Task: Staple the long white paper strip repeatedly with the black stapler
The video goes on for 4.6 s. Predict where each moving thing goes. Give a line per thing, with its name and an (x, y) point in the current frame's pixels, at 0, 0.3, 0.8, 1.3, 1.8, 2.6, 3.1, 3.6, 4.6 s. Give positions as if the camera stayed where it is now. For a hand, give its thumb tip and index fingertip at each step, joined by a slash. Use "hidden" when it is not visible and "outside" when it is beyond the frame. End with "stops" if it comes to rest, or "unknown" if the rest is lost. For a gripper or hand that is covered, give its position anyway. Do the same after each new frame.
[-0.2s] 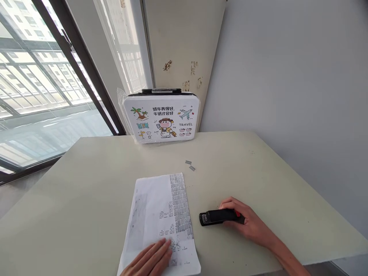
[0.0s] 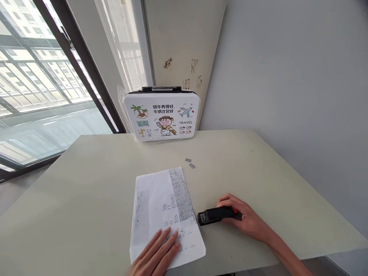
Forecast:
black stapler: (219, 215) (222, 214) (218, 216) (213, 219) stops
long white printed paper: (164, 216) (174, 217) (175, 217) (178, 218) stops
left hand: (169, 272)/(182, 244) (176, 269)/(195, 250) (200, 256)/(209, 225) (204, 262)/(212, 230) stops
right hand: (222, 218)/(218, 212) (223, 219)/(219, 212) (205, 194)/(199, 188) (197, 201)/(193, 189) (196, 202)/(192, 189) (195, 203)/(192, 190) (198, 198)/(194, 189) (199, 198)/(194, 189) (197, 201)/(193, 190)

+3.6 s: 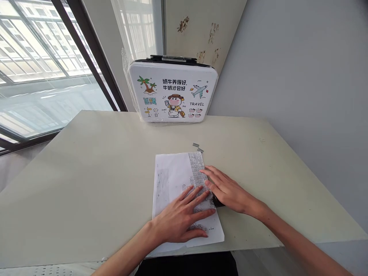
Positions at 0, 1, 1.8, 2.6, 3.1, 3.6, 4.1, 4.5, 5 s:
black stapler: (219, 202) (216, 202) (233, 197) (237, 196) (273, 194) (269, 178) (223, 159) (200, 161) (198, 161)
long white printed paper: (185, 197) (186, 197) (185, 196) (182, 199) (209, 206) (261, 175) (267, 174) stops
left hand: (209, 239)/(218, 212) (209, 239)/(219, 211) (210, 237)/(219, 210) (158, 215)/(165, 190) (182, 223)/(192, 196) (250, 190)/(247, 171) (199, 172)/(190, 181) (167, 147)/(163, 160) (160, 144)/(163, 151)
right hand: (206, 181)/(200, 172) (204, 184)/(199, 173) (202, 184)/(196, 172) (240, 200)/(235, 194) (274, 197)/(264, 189) (268, 181)/(265, 179) (220, 163)/(220, 160) (204, 158)/(199, 159) (206, 160)/(201, 161)

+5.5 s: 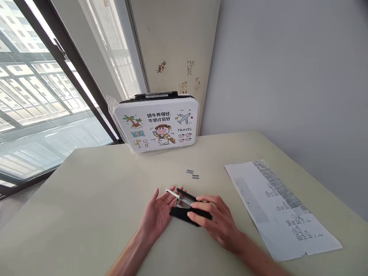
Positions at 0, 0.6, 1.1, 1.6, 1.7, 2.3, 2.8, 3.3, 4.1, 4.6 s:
black stapler: (191, 211) (197, 198) (206, 185) (211, 179) (212, 179) (239, 165) (184, 159) stops
left hand: (161, 187)/(176, 188) (167, 193)/(169, 184) (175, 191)/(177, 183) (178, 175)/(179, 166) (175, 176)/(175, 167) (162, 188)/(165, 188) (163, 189)/(165, 191) (163, 189)/(166, 190) (164, 189)/(161, 199) (164, 189)/(162, 198)
right hand: (201, 215)/(189, 214) (210, 203)/(199, 199) (210, 191)/(209, 183) (213, 183)/(215, 176) (214, 182)/(215, 176) (238, 169)/(241, 163) (186, 162)/(186, 156) (202, 171)/(202, 164) (215, 202)/(213, 204) (185, 181)/(178, 177)

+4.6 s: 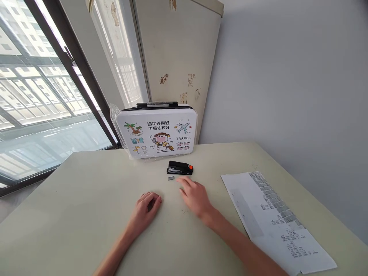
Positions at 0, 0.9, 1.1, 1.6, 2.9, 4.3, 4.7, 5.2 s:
black stapler: (180, 168) (180, 168) (180, 168) (180, 168) (183, 169) (230, 237) stops
long white printed paper: (271, 219) (271, 219) (271, 220) (271, 220) (164, 253) (158, 251) stops
left hand: (161, 197)/(159, 207) (162, 198)/(159, 206) (162, 197)/(159, 206) (162, 198)/(159, 207) (149, 255)/(158, 230) (218, 245)/(216, 234) (196, 245)/(196, 226) (197, 187)/(197, 188)
right hand: (183, 190)/(176, 186) (272, 205)/(270, 197) (256, 220)/(253, 199) (254, 219)/(252, 199) (186, 170)/(186, 166) (244, 235)/(233, 225) (235, 242)/(231, 230) (235, 241)/(232, 231)

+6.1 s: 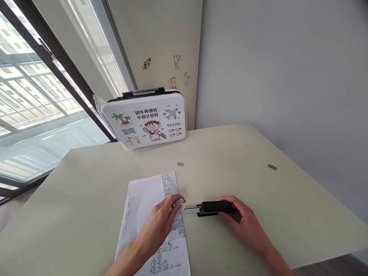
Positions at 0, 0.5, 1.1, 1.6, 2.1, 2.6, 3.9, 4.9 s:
long white printed paper: (153, 225) (153, 225) (153, 225) (153, 225) (153, 225) (153, 225) (153, 225) (148, 241)
small silver staple strip: (179, 202) (193, 210) (190, 210) (192, 209) (195, 210) (192, 209) hidden hidden
left hand: (180, 205)/(186, 199) (191, 210)/(194, 210) (189, 214)/(192, 207) (191, 214)/(194, 212) (192, 210)/(194, 212) (191, 211)/(193, 207) (205, 213)/(201, 207) outside/(165, 255)

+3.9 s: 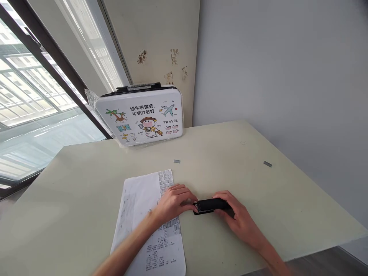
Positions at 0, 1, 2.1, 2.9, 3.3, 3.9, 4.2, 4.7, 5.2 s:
black stapler: (213, 205) (213, 209) (215, 216) (205, 220) (205, 221) (205, 220) (203, 220) (204, 220) (207, 219)
long white printed paper: (148, 222) (142, 241) (164, 224) stops
left hand: (200, 210)/(197, 204) outside/(160, 253) outside/(197, 252) (197, 270)/(204, 232) (198, 271)/(205, 235) (198, 271)/(205, 236) unknown
right hand: (217, 208)/(213, 201) (217, 212)/(214, 205) (216, 219)/(212, 209) (190, 201)/(189, 191) (190, 201)/(190, 190) (190, 200)/(190, 190) (190, 200)/(190, 191) (193, 201)/(189, 191) (195, 199)/(189, 189)

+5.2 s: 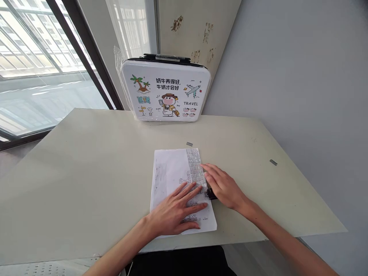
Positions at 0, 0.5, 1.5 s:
black stapler: (215, 193) (223, 192) (258, 185)
long white printed paper: (181, 189) (169, 194) (261, 175)
left hand: (200, 229)/(210, 205) (156, 210)/(162, 185) (241, 184)/(242, 167)
right hand: (207, 175)/(199, 167) (227, 196)/(223, 189) (262, 191)/(262, 187)

